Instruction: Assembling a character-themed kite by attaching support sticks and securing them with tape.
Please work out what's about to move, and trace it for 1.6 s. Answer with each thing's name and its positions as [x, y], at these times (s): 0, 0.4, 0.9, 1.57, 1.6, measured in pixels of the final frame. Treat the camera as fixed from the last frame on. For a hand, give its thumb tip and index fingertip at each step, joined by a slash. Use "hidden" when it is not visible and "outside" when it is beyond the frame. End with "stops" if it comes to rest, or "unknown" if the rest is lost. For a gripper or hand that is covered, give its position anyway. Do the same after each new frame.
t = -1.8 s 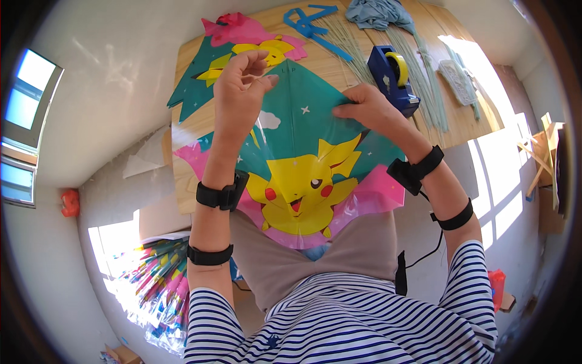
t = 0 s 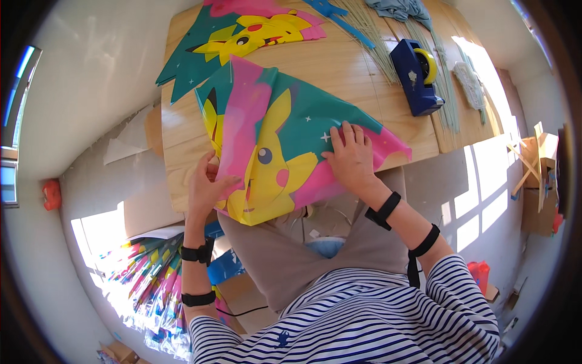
Pikachu kite sheet: [273, 150] [249, 140] [251, 141] [242, 140] [244, 143]
left hand: [229, 173]/[218, 157] [179, 177]/[177, 179] [191, 190]/[190, 185] [179, 188]/[177, 190] [184, 191]/[182, 194]
right hand: [326, 155]/[335, 129] [337, 162]/[350, 136] [335, 159]/[348, 135] [342, 156]/[354, 132] [341, 156]/[353, 132]

